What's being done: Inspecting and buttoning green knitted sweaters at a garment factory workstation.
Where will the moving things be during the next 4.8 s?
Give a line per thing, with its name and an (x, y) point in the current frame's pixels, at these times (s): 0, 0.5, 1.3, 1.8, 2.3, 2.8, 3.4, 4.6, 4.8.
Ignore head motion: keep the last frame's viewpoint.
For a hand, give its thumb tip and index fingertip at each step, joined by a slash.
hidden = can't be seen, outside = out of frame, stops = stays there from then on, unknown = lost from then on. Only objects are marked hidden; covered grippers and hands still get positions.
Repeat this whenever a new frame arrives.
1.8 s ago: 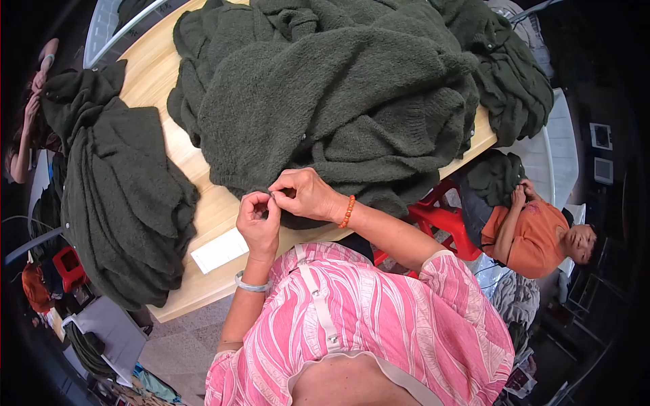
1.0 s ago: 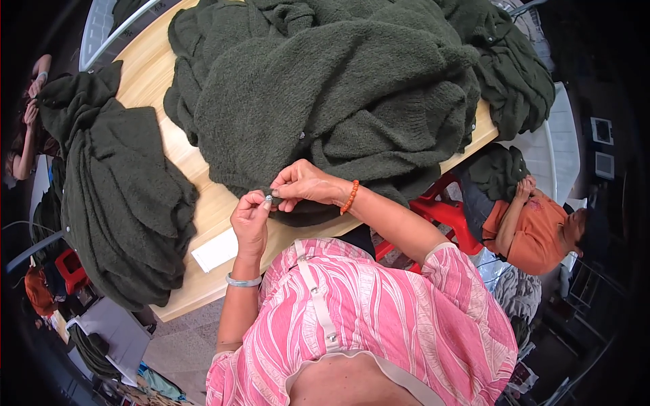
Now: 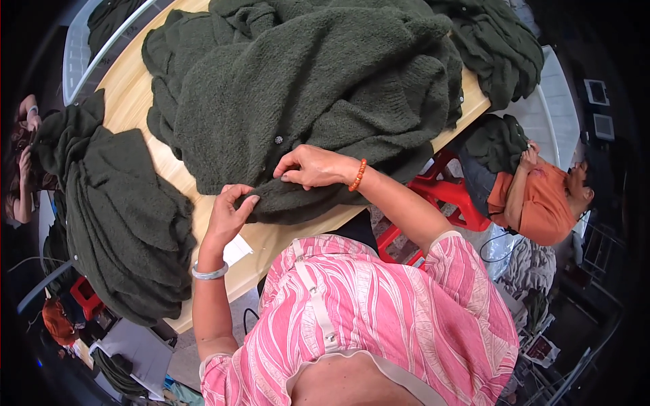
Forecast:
green knitted button-up sweater: (289, 104) (289, 107) (289, 109) (290, 107) (293, 105) (296, 102) (287, 114) (283, 112) (280, 114)
left hand: (255, 199)/(251, 194) (264, 202)/(257, 198) (266, 207)/(262, 205) (265, 209)/(261, 206) (247, 180)/(245, 167) (264, 171)/(262, 164) (289, 154)/(288, 160) (278, 160)/(278, 157) (278, 158)/(279, 157)
right hand: (285, 181)/(279, 177) (268, 194)/(270, 191) (265, 190)/(271, 194) (274, 201)/(273, 193) (278, 204)/(274, 199) (275, 193)/(268, 188) (295, 161)/(286, 152) (286, 164)/(282, 159) (286, 163)/(280, 158)

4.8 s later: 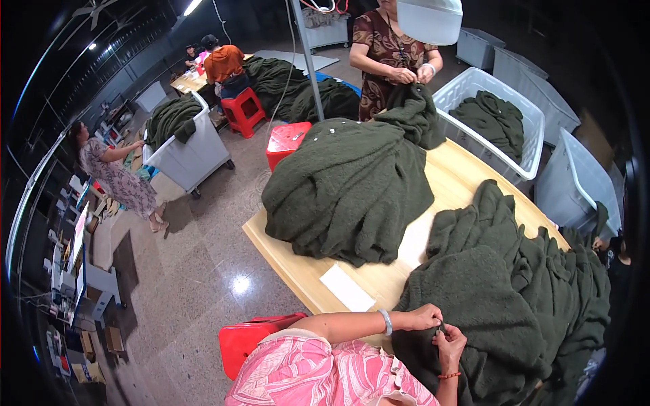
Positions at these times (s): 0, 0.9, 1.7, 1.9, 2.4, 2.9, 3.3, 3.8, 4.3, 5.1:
green knitted button-up sweater: (470, 317) (470, 314) (469, 318) (468, 318) (476, 318) (473, 328) (474, 328) (475, 327) (477, 326) (481, 332)
left hand: (438, 324)/(437, 324) (439, 324)/(440, 325) (434, 335)/(436, 332) (434, 336)/(436, 333) (431, 325)/(432, 325) (426, 329)/(426, 330) (426, 329)/(425, 330) (428, 329)/(426, 330) (430, 327)/(429, 325) (417, 334)/(415, 331)
right hand: (439, 331)/(440, 326) (441, 331)/(441, 326) (437, 338)/(438, 336) (437, 339)/(439, 338) (432, 335)/(435, 331) (428, 341)/(430, 337) (428, 341)/(429, 337) (430, 342)/(431, 338) (427, 339)/(422, 341) (422, 340)/(421, 339)

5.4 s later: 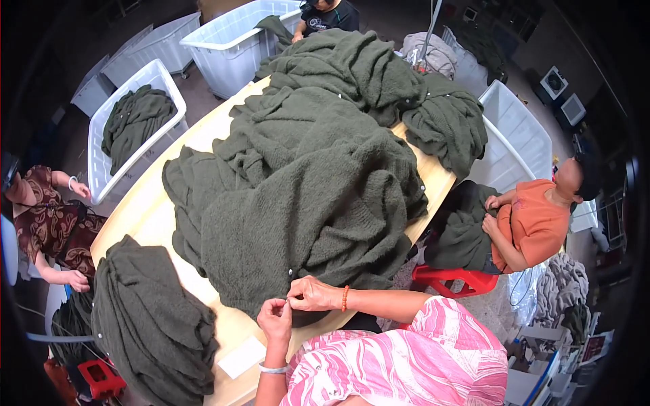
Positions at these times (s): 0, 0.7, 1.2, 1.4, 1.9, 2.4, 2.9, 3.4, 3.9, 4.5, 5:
green knitted button-up sweater: (297, 228) (295, 232) (293, 236) (293, 236) (294, 236) (291, 237) (294, 235) (317, 223) (318, 227) (301, 230) (294, 236)
left hand: (286, 302)/(282, 304) (285, 302)/(282, 300) (280, 303)/(279, 301) (284, 302)/(281, 302) (286, 302)/(282, 301) (291, 304)/(287, 305) (275, 305)/(277, 302) (302, 298)/(296, 283) (291, 298)/(290, 294) (276, 268)/(275, 269) (291, 280)/(289, 282)
right hand: (292, 302)/(291, 299) (289, 294)/(292, 300) (287, 299)/(288, 302) (289, 297)/(290, 301) (292, 300)/(290, 296) (295, 299)/(293, 298) (290, 300)/(291, 294) (305, 294)/(303, 293) (303, 296)/(301, 293) (298, 295)/(299, 290) (300, 288)/(295, 280)

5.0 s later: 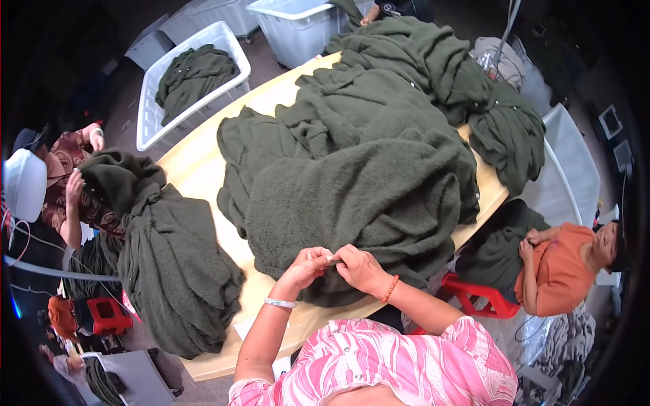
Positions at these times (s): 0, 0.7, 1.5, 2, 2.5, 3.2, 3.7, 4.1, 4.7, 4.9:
green knitted button-up sweater: (345, 213) (359, 202) (361, 200) (363, 201) (369, 211) (357, 217) (331, 285) (260, 181) (287, 206) (289, 211)
left hand: (332, 256)/(329, 258) (329, 262)/(330, 254) (327, 261)/(329, 260) (329, 260)/(330, 259) (329, 270)/(330, 270) (318, 291)/(321, 273) (355, 327)/(362, 301) (184, 108)/(181, 107) (309, 273)/(306, 261) (249, 273)/(247, 270)
right hand: (339, 267)/(337, 257) (337, 264)/(336, 255) (342, 267)/(339, 257) (344, 264)/(340, 259) (343, 274)/(341, 271) (346, 264)/(335, 230) (338, 309)/(323, 295) (379, 223)/(375, 211) (363, 246)/(365, 226) (393, 222)/(390, 211)

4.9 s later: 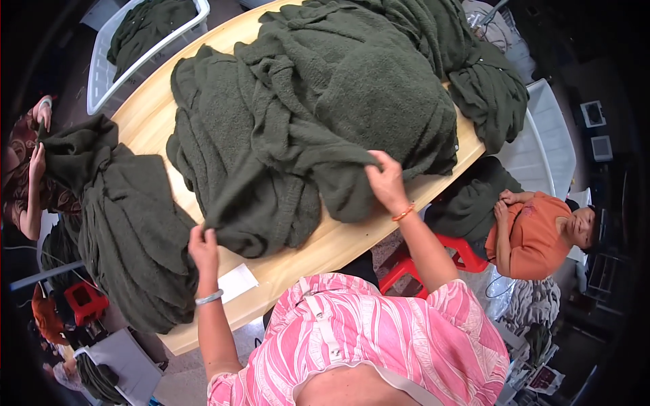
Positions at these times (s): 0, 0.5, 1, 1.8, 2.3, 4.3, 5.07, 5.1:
green knitted button-up sweater: (249, 157) (236, 159) (223, 158) (198, 111) stops
green knitted button-up sweater: (137, 239) (137, 239) (137, 239) (130, 247) (174, 256) (359, 74) (355, 135) (361, 134)
left hand: (209, 231)/(207, 228) (290, 238)/(277, 208) (236, 216)/(210, 208) (139, 252)/(133, 255) (280, 299)/(269, 294) (140, 185)/(145, 154) (293, 244)/(290, 225) (279, 253)/(275, 231)
right hand: (367, 167)/(363, 156) (358, 181)/(357, 168) (364, 175)/(363, 165) (285, 203)/(278, 195) (224, 244)/(226, 234) unknown

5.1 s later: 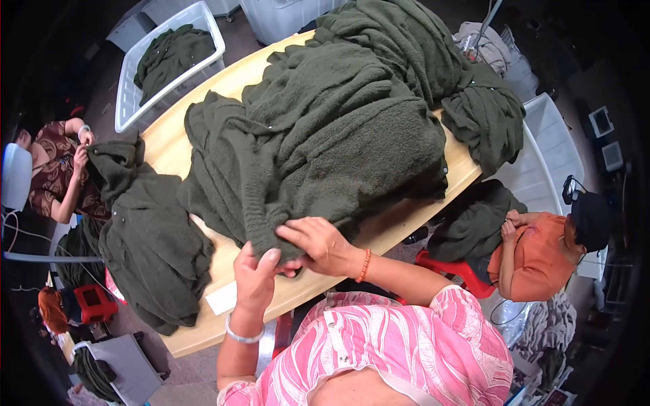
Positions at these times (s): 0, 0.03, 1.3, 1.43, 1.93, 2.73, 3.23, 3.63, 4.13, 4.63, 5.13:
green knitted button-up sweater: (335, 162) (340, 161) (313, 173) (306, 169) (321, 148) (313, 164) (305, 177) (300, 177) (306, 176) (311, 170) (326, 159)
left hand: (273, 248)/(274, 234) (261, 253)/(261, 238) (242, 191)/(229, 165) (238, 196)/(236, 174) (261, 180)/(250, 158) (255, 241)/(249, 229) (251, 250)/(247, 239) (240, 252)/(240, 248) (244, 249)/(244, 248) (254, 244)/(254, 245) (250, 224)/(249, 224)
right hand: (300, 257)/(282, 224) (308, 246)/(289, 216) (320, 115)/(307, 106) (334, 96)/(315, 88) (411, 85)/(386, 69) (395, 123)/(384, 116) (261, 247)/(257, 242) (255, 244)/(256, 247) (249, 250)/(251, 250) (262, 242)/(264, 239) (268, 249)/(267, 241)

